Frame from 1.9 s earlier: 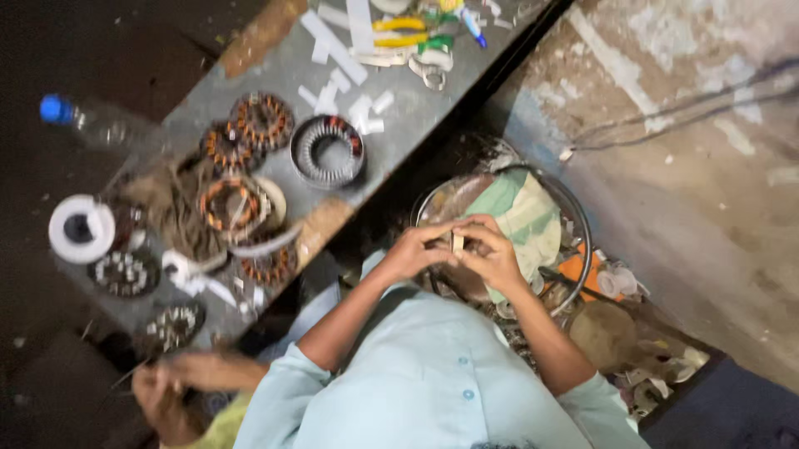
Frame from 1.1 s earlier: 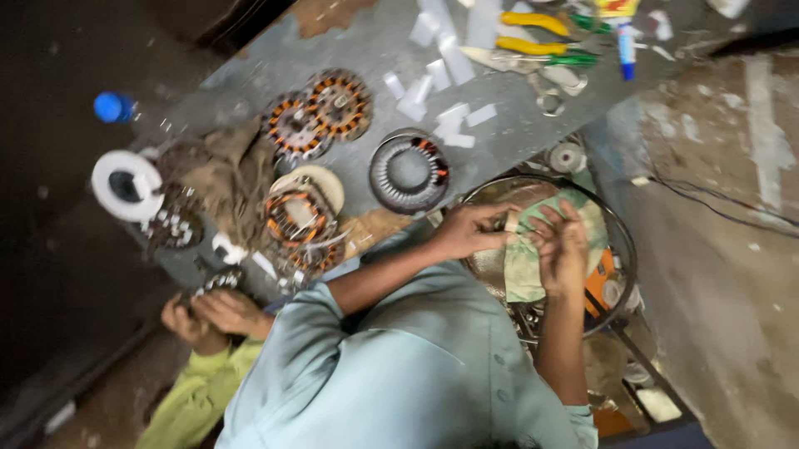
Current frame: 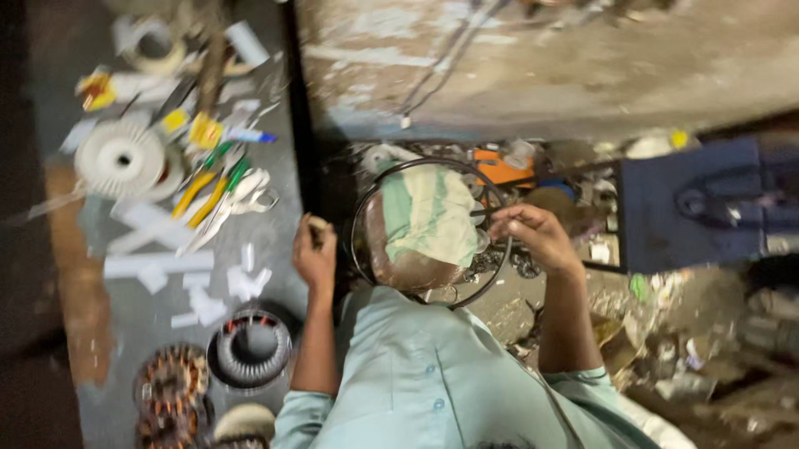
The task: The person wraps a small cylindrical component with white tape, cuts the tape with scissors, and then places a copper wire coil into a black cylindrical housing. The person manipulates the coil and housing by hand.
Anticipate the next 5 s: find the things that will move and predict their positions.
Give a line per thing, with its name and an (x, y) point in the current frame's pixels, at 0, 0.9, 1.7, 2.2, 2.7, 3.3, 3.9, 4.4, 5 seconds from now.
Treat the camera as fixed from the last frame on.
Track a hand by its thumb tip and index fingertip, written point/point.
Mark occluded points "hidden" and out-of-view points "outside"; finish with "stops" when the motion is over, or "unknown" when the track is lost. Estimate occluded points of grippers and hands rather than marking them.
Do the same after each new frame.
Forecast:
small tan tape-wrapped cylindrical former: (318, 224) (309, 219) (499, 237) (678, 403) (692, 399) (765, 316) outside outside outside
thin white tape roll: hidden outside (569, 263) (633, 406) (647, 395) (753, 339) outside outside outside
left hand: (328, 227)/(307, 214) (319, 215)/(297, 203) (500, 247)/(503, 222) (674, 408)/(690, 395) (689, 401)/(702, 393) (766, 322)/(767, 305) outside outside outside
right hand: (510, 226)/(498, 218) outside (574, 288)/(569, 281) (637, 423)/(624, 417) (650, 397)/(641, 390) (757, 351)/(746, 345) outside outside outside

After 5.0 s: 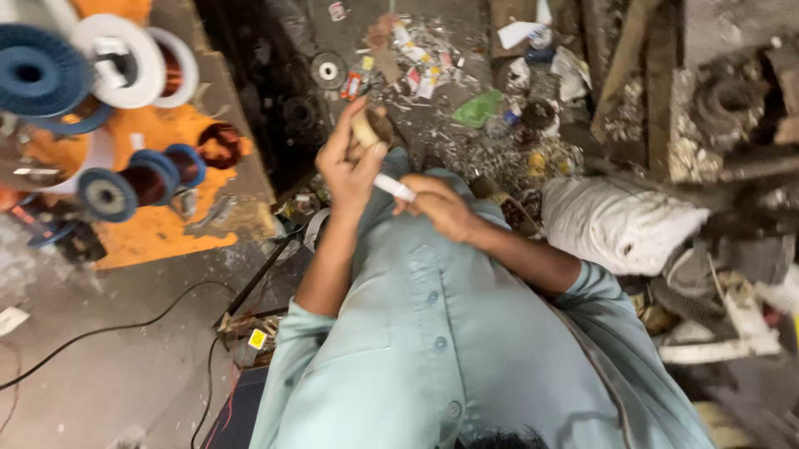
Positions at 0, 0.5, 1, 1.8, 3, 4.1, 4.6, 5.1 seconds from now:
small tan tape-wrapped cylindrical former: (367, 128) (254, 33) (150, 71) (112, 62) (85, 66) (164, 57) (170, 77) (194, 91)
thin white tape roll: (395, 188) (327, 106) (274, 208) (315, 63) (228, 70) (259, 60) (216, 65) (221, 70)
left hand: (383, 144)/(358, 103) (282, 54)/(219, 3) (185, 73)/(103, 54) (163, 50)/(60, 50) (136, 70)/(76, 30) (188, 58)/(118, 35) (176, 69)/(146, 74) (202, 91)/(161, 88)
right hand: (414, 205)/(403, 211) (355, 118)/(338, 125) (311, 211)/(309, 242) (414, 25)/(399, 47) (156, 28)/(184, 43) (207, 38)/(219, 39) (216, 58)/(210, 53) (225, 76)/(205, 62)

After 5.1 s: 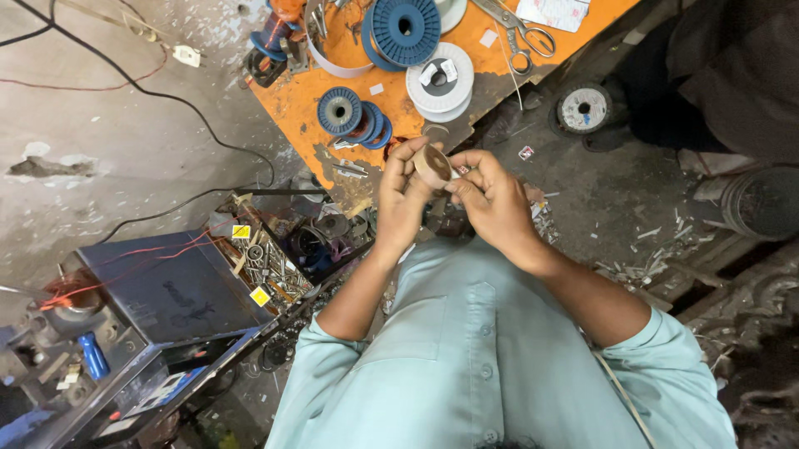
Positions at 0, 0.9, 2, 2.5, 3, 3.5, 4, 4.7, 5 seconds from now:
small tan tape-wrapped cylindrical former: (432, 166) hidden (394, 176) (436, 157) (454, 108) (473, 59) (491, 10) stops
thin white tape roll: (454, 177) (456, 314) (383, 147) (452, 139) (575, 175) (642, 145) (694, 137) (618, 80) (445, 66)
flat oval tan former block: hidden hidden hidden hidden hidden hidden hidden (560, 38) (477, 143)
white printed square plate with hole: (556, 11) (556, 11) (556, 11) (556, 11) (556, 11) (556, 11) outside outside outside
left hand: (436, 178)/(423, 143) (348, 394)/(399, 396) (395, 190)/(379, 157) (419, 144)/(443, 146) (547, 16)/outside outside outside (566, 64)/(551, 17) (488, 158)/(456, 130)
right hand: (452, 181)/(454, 164) (521, 390)/(545, 385) (399, 193)/(392, 158) (459, 168)/(457, 155) (573, 194)/(589, 174) (622, 177)/(625, 152) (668, 171)/(668, 147) (600, 121)/(597, 106) (457, 91)/(444, 87)

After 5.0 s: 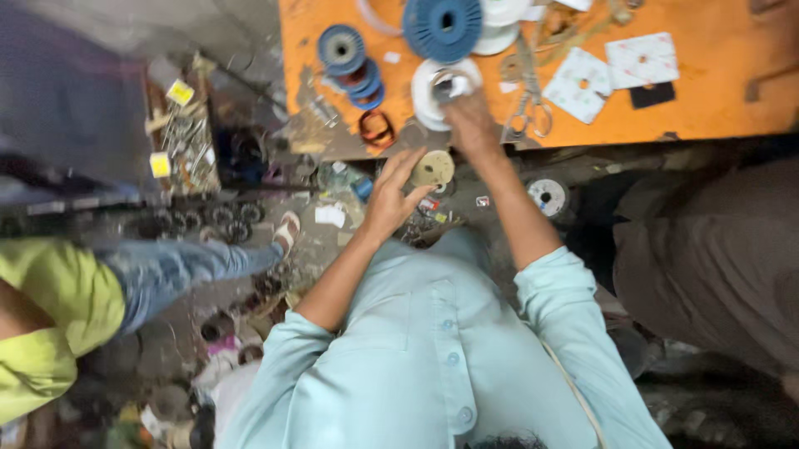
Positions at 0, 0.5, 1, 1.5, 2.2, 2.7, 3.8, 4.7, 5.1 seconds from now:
flat oval tan former block: (432, 168) (426, 178) (429, 196) (425, 206) (427, 197) (416, 197) (410, 221) (411, 194) (426, 171)
oval cream tape band: hidden (427, 174) (432, 195) (428, 207) (430, 192) (419, 193) (411, 225) (411, 190) (391, 187)
left hand: (433, 186)/(422, 146) (407, 185)/(384, 146) (407, 197)/(389, 164) (398, 202)/(385, 182) (399, 192)/(412, 177) (392, 193)/(400, 174) (387, 217)/(368, 201) (390, 193)/(393, 178) (371, 173)/(376, 159)
right hand: (450, 114)/(442, 104) (422, 187)/(426, 171) (426, 200)/(431, 188) (421, 207)/(428, 196) (424, 201)/(425, 187) (407, 208)/(419, 185) (408, 220)/(417, 213) (398, 205)/(406, 180) (428, 172)/(418, 163)

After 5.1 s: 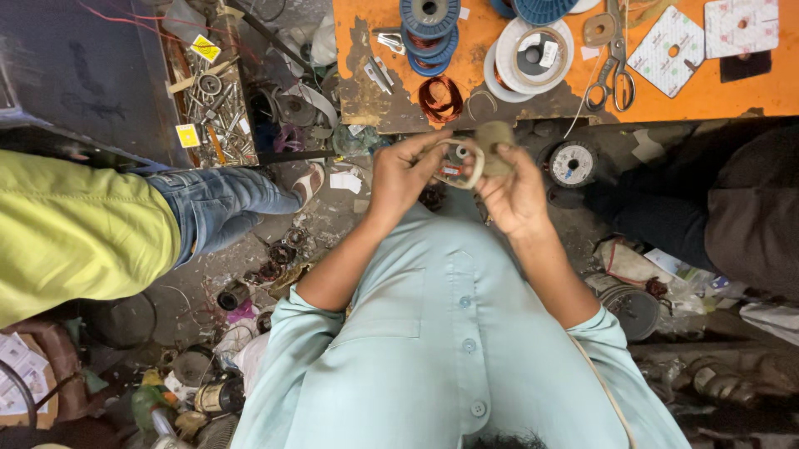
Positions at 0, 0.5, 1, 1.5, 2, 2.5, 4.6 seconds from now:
flat oval tan former block: (496, 145) (492, 149) (517, 157) (494, 172) (476, 163) (374, 112) (370, 105)
oval cream tape band: (457, 162) (458, 164) (475, 175) (319, 51) outside stops
large metal scissors: (614, 70) (614, 70) (614, 70) (614, 70) (614, 70) (614, 70) (624, 42)
left hand: (442, 149)/(446, 132) (439, 153)/(433, 146) (446, 190)/(453, 174) (298, 52)/(306, 45) (454, 171)/(470, 129) (375, 109)/(370, 87) outside
right hand: (501, 147)/(484, 135) (480, 158)/(487, 125) (497, 167)/(516, 136) (489, 172)/(491, 160) (472, 176)/(479, 162) outside (610, 70)/(623, 75)

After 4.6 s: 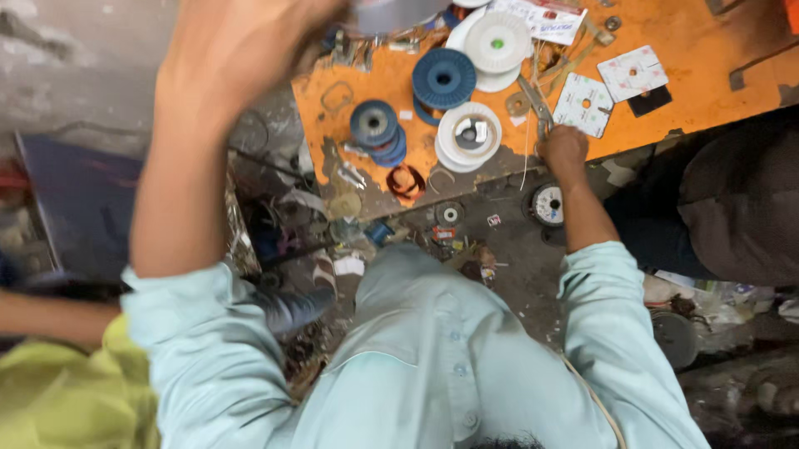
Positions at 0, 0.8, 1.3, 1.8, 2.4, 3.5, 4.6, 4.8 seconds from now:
wide curled white paper strip: (393, 15) (348, 264) (341, 237) (313, 218) stops
large metal scissors: (541, 110) (398, 265) (374, 217) (368, 259) stops
left hand: (306, 41)/(313, 27) (328, 266)/(307, 247) (340, 263)/(342, 255) (320, 246)/(313, 236) (319, 249)/(315, 238) (322, 249)/(318, 237) (324, 248)/(322, 238) (312, 244)/(308, 234)
right hand: (539, 132)/(551, 132) (399, 301)/(391, 283) (383, 261)/(389, 258) (395, 293)/(402, 280) (392, 293)/(406, 283) (396, 291)/(407, 280) (396, 291)/(404, 283) (397, 294)/(400, 282)

